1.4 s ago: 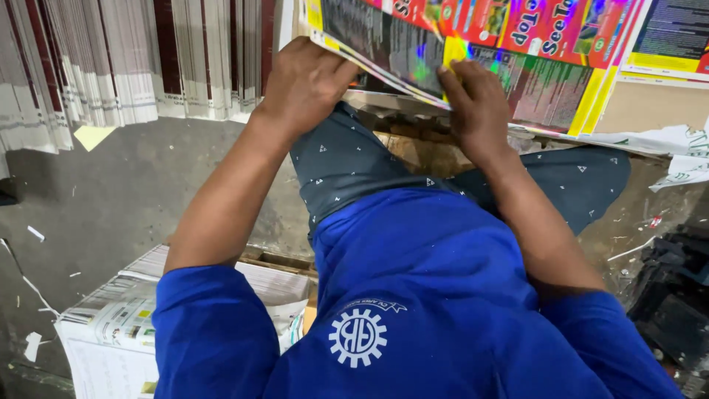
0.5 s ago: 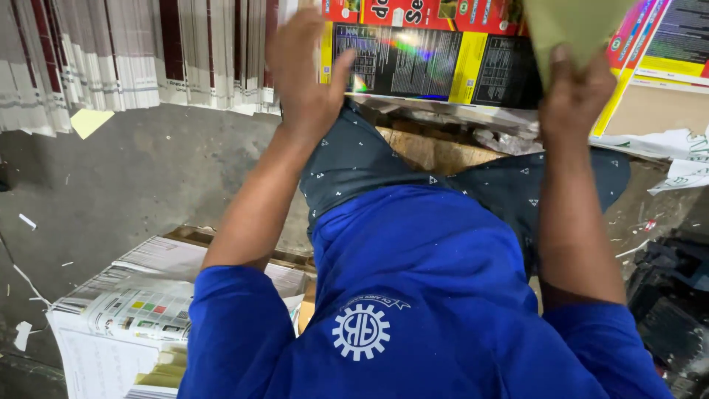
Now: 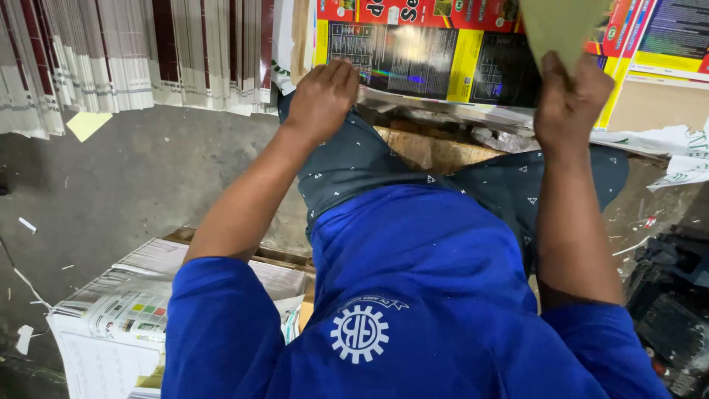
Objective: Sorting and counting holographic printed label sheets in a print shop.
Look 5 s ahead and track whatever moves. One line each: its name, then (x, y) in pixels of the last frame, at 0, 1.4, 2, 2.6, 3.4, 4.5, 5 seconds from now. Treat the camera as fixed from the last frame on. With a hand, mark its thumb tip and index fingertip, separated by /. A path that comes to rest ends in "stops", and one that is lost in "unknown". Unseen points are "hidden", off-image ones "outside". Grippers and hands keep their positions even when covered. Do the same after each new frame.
bunch of holographic SeeTop label sheets: (571, 24) (551, 29) (556, 24) (658, 31) (583, 26) (585, 16) (490, 32)
left hand: (348, 90)/(350, 73) (343, 85)/(341, 83) (335, 39)/outside (342, 80)/(342, 69) (340, 82)/(339, 80) (345, 92)/(345, 63) unknown
right hand: (557, 55)/(557, 45) (530, 78)/(526, 64) (531, 57)/(535, 34) (653, 49)/(669, 36) (558, 50)/(555, 35) (555, 56)/(553, 47) (466, 96)/(460, 60)

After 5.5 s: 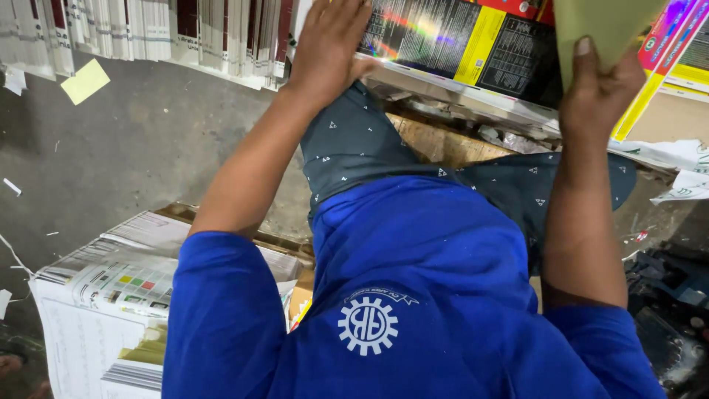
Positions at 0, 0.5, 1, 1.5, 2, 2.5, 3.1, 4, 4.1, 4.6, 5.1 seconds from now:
bunch of holographic SeeTop label sheets: (615, 24) (530, 33) (613, 24) (616, 33) (549, 32) (623, 28) (630, 32) (592, 29) (615, 27) (532, 30) (600, 30)
left hand: (372, 66)/(368, 7) (365, 40)/(366, 31) (385, 27)/(386, 2) (373, 53)/(369, 39) (408, 25)/(417, 9) (397, 50)/(405, 23) (362, 43)/(364, 33) unknown
right hand: (585, 45)/(589, 29) (496, 94)/(496, 61) (591, 48)/(600, 35) (581, 61)/(590, 37) (480, 89)/(496, 45) (600, 43)/(606, 31) (605, 53)/(615, 43) (555, 50)/(558, 33) (586, 43)/(587, 33) (522, 79)/(517, 55) (564, 53)/(570, 38)

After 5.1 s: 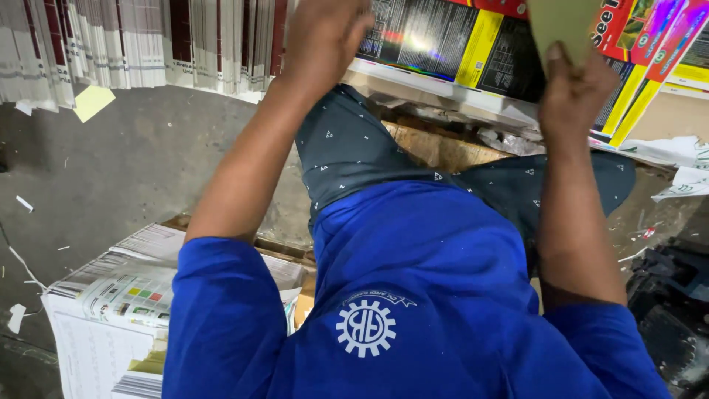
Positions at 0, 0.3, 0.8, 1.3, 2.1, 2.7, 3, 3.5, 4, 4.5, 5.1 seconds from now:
bunch of holographic SeeTop label sheets: (587, 28) (626, 30) (530, 38) (582, 29) outside (536, 7) outside (522, 3) (520, 5) (602, 16) (509, 21)
right hand: (553, 52)/(558, 37) (604, 46)/(602, 37) (497, 87)/(486, 59) (547, 53)/(551, 34) (501, 82)/(493, 52) (512, 74)/(515, 55) (599, 41)/(603, 28) (496, 96)/(483, 62) (449, 99)/(463, 52) (560, 59)/(563, 39) (458, 113)/(463, 77)

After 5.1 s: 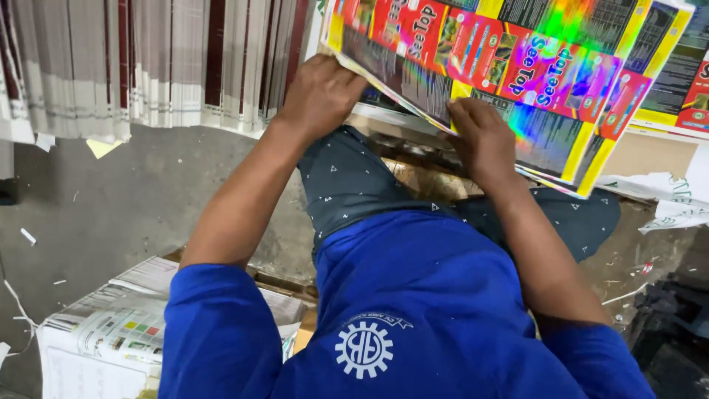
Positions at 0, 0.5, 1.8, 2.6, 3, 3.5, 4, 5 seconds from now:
bunch of holographic SeeTop label sheets: (487, 53) (574, 41) (470, 113) (533, 34) (509, 64) (505, 70) outside outside
left hand: (353, 87)/(358, 80) (368, 77)/(366, 67) (352, 70)/(354, 60) (326, 19)/(317, 1) (346, 45)/(342, 35) (339, 79)/(341, 69) (346, 16)/outside (385, 16)/outside
right hand: (448, 135)/(449, 103) (547, 87)/(548, 73) (563, 167)/(575, 167) (618, 131)/(628, 125) (583, 139)/(588, 127) (653, 184)/(627, 161) (564, 126)/(554, 114) outside

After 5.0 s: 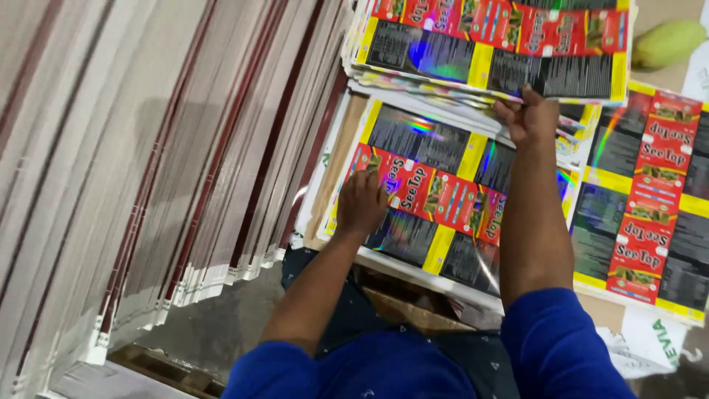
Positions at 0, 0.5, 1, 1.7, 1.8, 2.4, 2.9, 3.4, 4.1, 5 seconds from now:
bunch of holographic SeeTop label sheets: (493, 28) (477, 28) (477, 28) hidden hidden hidden hidden hidden hidden hidden
bunch of holographic SeeTop label sheets: (454, 202) (454, 202) (454, 202) (466, 250) (481, 236) (496, 249) (459, 243) (481, 254) (460, 243) (529, 259)
left hand: (385, 186)/(376, 173) (383, 182)/(374, 172) (385, 246)/(382, 204) (406, 239)/(417, 225) (410, 256)/(426, 246) (368, 248)/(374, 222) (374, 236)/(377, 228) (405, 241)/(417, 229) (369, 233)/(372, 228) (361, 243)/(366, 220)
right hand: (525, 87)/(519, 87) (496, 163)/(498, 169) (450, 256)/(449, 241) (449, 250)/(449, 235) (472, 238)/(470, 228) (485, 246)/(481, 239) (445, 253)/(442, 233) (457, 247)/(455, 232) (454, 260)/(443, 240) (520, 242)/(518, 234)

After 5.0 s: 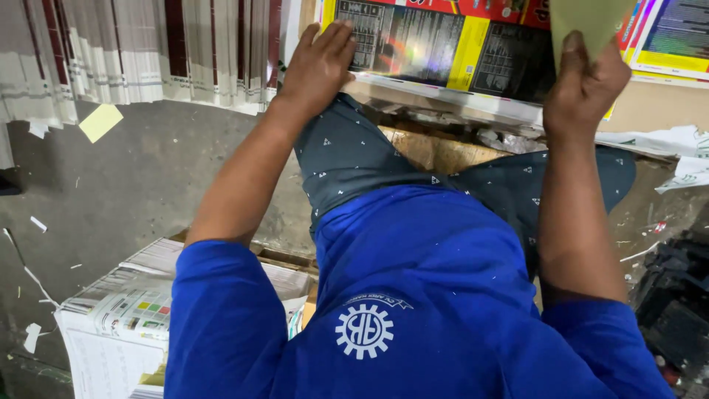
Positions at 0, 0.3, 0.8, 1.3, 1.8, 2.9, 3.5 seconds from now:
bunch of holographic SeeTop label sheets: (593, 22) (483, 27) (527, 25) (646, 27) (488, 29) (485, 33) (552, 36)
left hand: (348, 77)/(352, 41) (343, 59)/(351, 50) (376, 22)/outside (359, 82)/(361, 34) (351, 47)/(356, 39) (351, 51)/(354, 43) (374, 50)/(392, 33)
right hand: (573, 34)/(572, 22) (481, 70)/(475, 50) (489, 60)/(480, 36) (655, 34)/(665, 11) (459, 90)/(456, 55) (476, 78)/(465, 48) (502, 51)/(505, 31)

